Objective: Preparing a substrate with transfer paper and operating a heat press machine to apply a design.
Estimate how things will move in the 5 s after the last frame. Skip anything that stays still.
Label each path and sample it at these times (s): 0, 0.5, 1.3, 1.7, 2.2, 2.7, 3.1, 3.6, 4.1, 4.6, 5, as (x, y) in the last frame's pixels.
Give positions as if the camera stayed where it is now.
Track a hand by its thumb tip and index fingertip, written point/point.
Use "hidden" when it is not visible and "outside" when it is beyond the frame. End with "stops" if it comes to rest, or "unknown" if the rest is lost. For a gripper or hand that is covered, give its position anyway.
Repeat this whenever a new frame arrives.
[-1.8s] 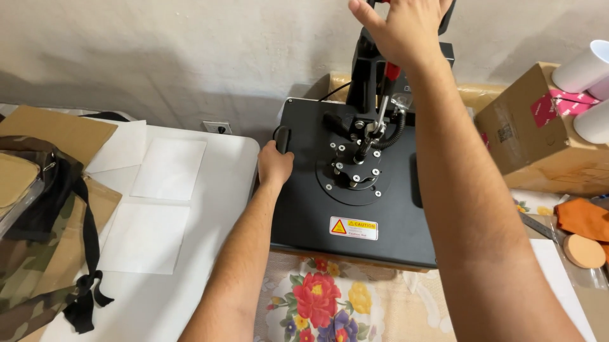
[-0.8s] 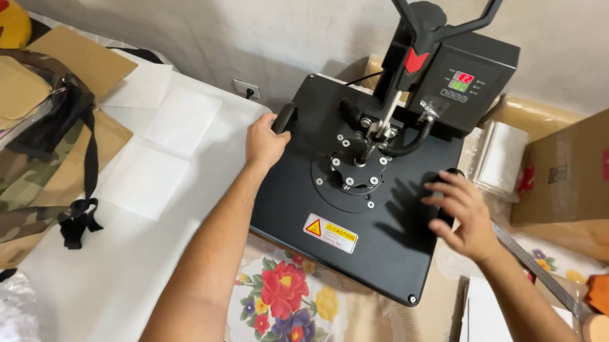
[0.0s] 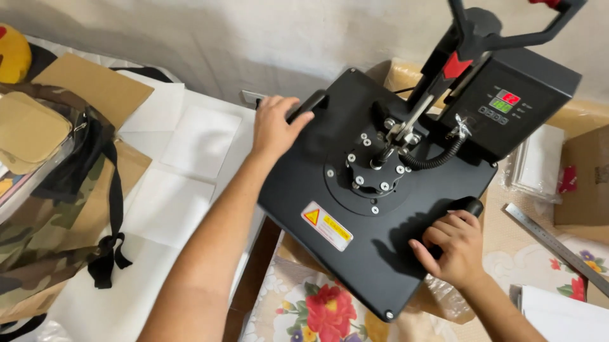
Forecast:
black heat press head: (369, 176) (328, 126) (324, 75) (318, 74) stops
glossy brown Teflon sheet: (440, 299) (440, 299) (440, 299) (440, 299) (407, 217) (415, 223) (401, 214) (415, 226) (442, 259) (499, 336) outside
left hand: (307, 119)/(297, 106) (191, 180)/(191, 176) (186, 212)/(191, 209) (280, 191)/(281, 187) (309, 169)/(304, 166) (311, 169)/(302, 166) (312, 162)/(306, 162) (315, 168)/(307, 167) (314, 184)/(303, 181) (299, 217)/(294, 213) (274, 315)/(275, 307)
right hand: (409, 241)/(427, 248) (298, 181)/(318, 189) (250, 120)/(273, 108) (318, 172)/(323, 151) (482, 222)/(490, 222) (479, 225)/(483, 224) (480, 221)/(480, 224) (497, 225)/(496, 226) (516, 240)/(512, 240) (543, 285)/(542, 284) outside

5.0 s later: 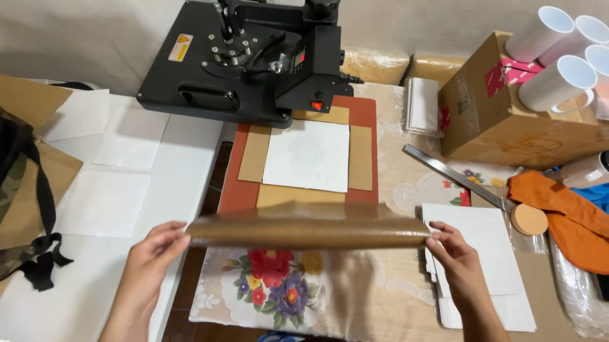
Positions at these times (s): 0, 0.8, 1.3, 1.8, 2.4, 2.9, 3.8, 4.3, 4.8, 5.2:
glossy brown Teflon sheet: (306, 231) (302, 262) (303, 246) stops
tan cardboard strip: (301, 195) (301, 195) (301, 195) (300, 204) (300, 232) (299, 267) stops
left hand: (185, 237)/(189, 235) (233, 226)/(227, 223) (245, 207)/(250, 208) (252, 197)/(256, 201) (230, 230)/(252, 227) (242, 264)/(259, 260) (255, 197)/(238, 186) (261, 187)/(239, 187) (258, 189)/(238, 187) (257, 190)/(237, 187)
right hand: (430, 241)/(429, 244) (380, 235)/(385, 231) (367, 211)/(351, 214) (367, 201)/(347, 210) (371, 228)/(348, 236) (356, 262)/(338, 267) (344, 243)/(343, 242) (354, 246)/(353, 248) (355, 232)/(356, 235) (352, 197)/(369, 186)

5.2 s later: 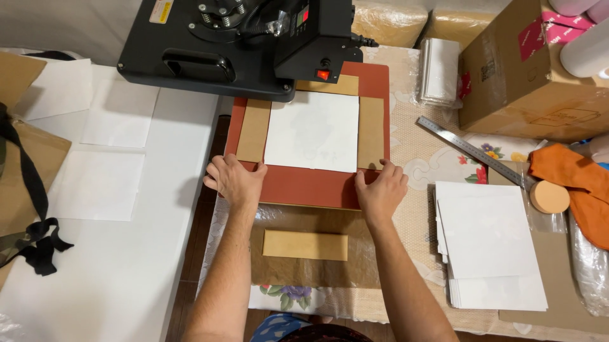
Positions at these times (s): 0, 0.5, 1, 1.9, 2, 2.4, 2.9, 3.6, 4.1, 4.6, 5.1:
left hand: (259, 168)/(238, 165) (259, 168)/(238, 165) (259, 167)/(236, 165) (258, 168)/(236, 166) (257, 168)/(234, 166) (257, 168)/(234, 165) (256, 146)/(255, 153) (254, 141)/(264, 159) (254, 140)/(264, 159) (253, 141)/(264, 159) (254, 151)/(263, 168)
right hand: (362, 176)/(381, 164) (361, 172)/(382, 160) (363, 171)/(385, 159) (362, 167)/(390, 168) (362, 168)/(390, 169) (362, 168)/(390, 169) (379, 141)/(371, 155) (378, 142)/(358, 163) (371, 114)/(364, 128) (377, 79)/(363, 103) (372, 83)/(359, 113)

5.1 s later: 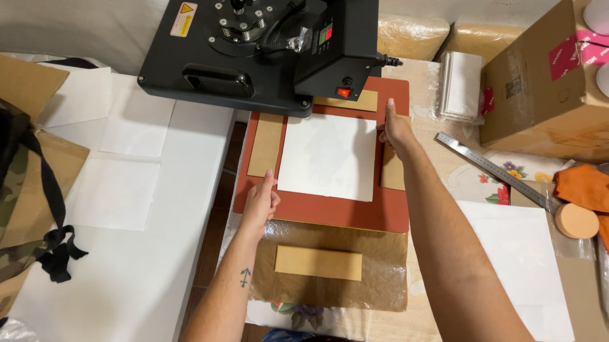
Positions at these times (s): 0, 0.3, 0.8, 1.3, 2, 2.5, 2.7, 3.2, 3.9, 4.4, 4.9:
white square substrate with transfer paper: (327, 157) (323, 174) (322, 192) (321, 194) (299, 240) (235, 310) (186, 317) (113, 308) (103, 295) (103, 295) (87, 304)
black backpack strap: (60, 250) (60, 250) (60, 250) (60, 250) (60, 250) (60, 250) (60, 250) (60, 250) (55, 257) (19, 273) outside
left hand: (269, 169)/(277, 184) (265, 195)/(273, 207) (261, 217)/(265, 222) (274, 225)/(270, 221) (251, 285)/(250, 270) outside outside outside (74, 256)/(52, 266) (27, 278)/(31, 276) outside
right hand: (391, 99)/(376, 128) (384, 117)/(371, 144) (395, 159)/(382, 175) (377, 242)/(359, 244) (340, 242)/(323, 242) (289, 275)/(258, 287) (218, 276)/(197, 295) (97, 265)/(114, 285) (131, 292)/(149, 293) (139, 295)/(151, 300) (135, 298)/(144, 303)

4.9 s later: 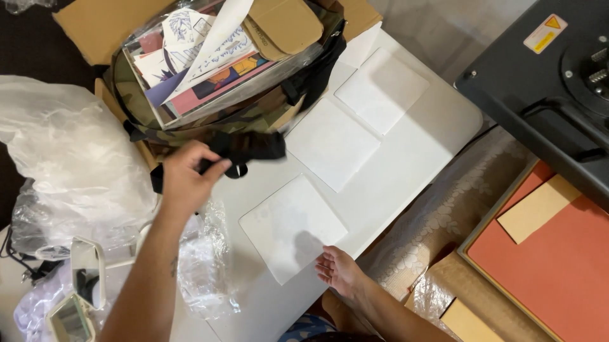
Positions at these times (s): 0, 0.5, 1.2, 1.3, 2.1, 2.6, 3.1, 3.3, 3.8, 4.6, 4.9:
white square substrate with transfer paper: (292, 228) (277, 206) (300, 185) stops
black backpack strap: (238, 152) (237, 152) (263, 184) (265, 181) (265, 171) stops
left hand: (227, 161)/(217, 161) (235, 154)/(229, 153) (270, 192)/(265, 188) (271, 193)/(267, 193) outside outside outside outside outside outside outside
right hand: (325, 249)/(319, 254) (308, 225)/(309, 230) (323, 228)/(320, 231) (337, 242)/(329, 243) outside outside outside outside outside outside outside

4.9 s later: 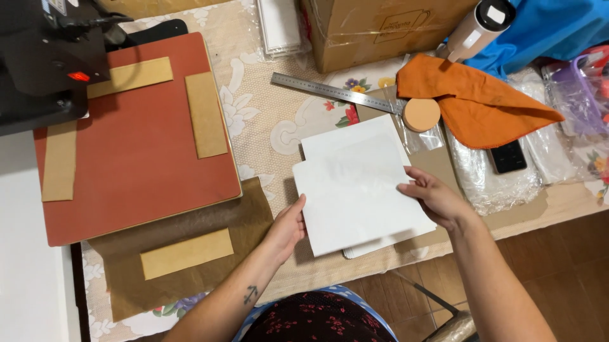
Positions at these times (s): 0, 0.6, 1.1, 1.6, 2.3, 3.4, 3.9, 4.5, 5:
white square substrate with transfer paper: (354, 198) (241, 195) (145, 170) (143, 156) (122, 157) (121, 138) (126, 133) stops
left hand: (305, 194)/(308, 200) (189, 216)/(187, 201) (94, 191)/(88, 179) (88, 175)/(76, 162) (103, 213)/(56, 165) (99, 188)/(52, 152) (107, 185)/(57, 152) (103, 183)/(52, 149) (79, 188)/(44, 174)
right hand: (411, 186)/(405, 172) (283, 189)/(278, 169) (174, 165)/(182, 147) (186, 154)/(192, 134) (149, 176)/(174, 130) (157, 178)/(157, 128) (167, 170)/(161, 126) (168, 168)/(160, 123) (193, 148)/(207, 115)

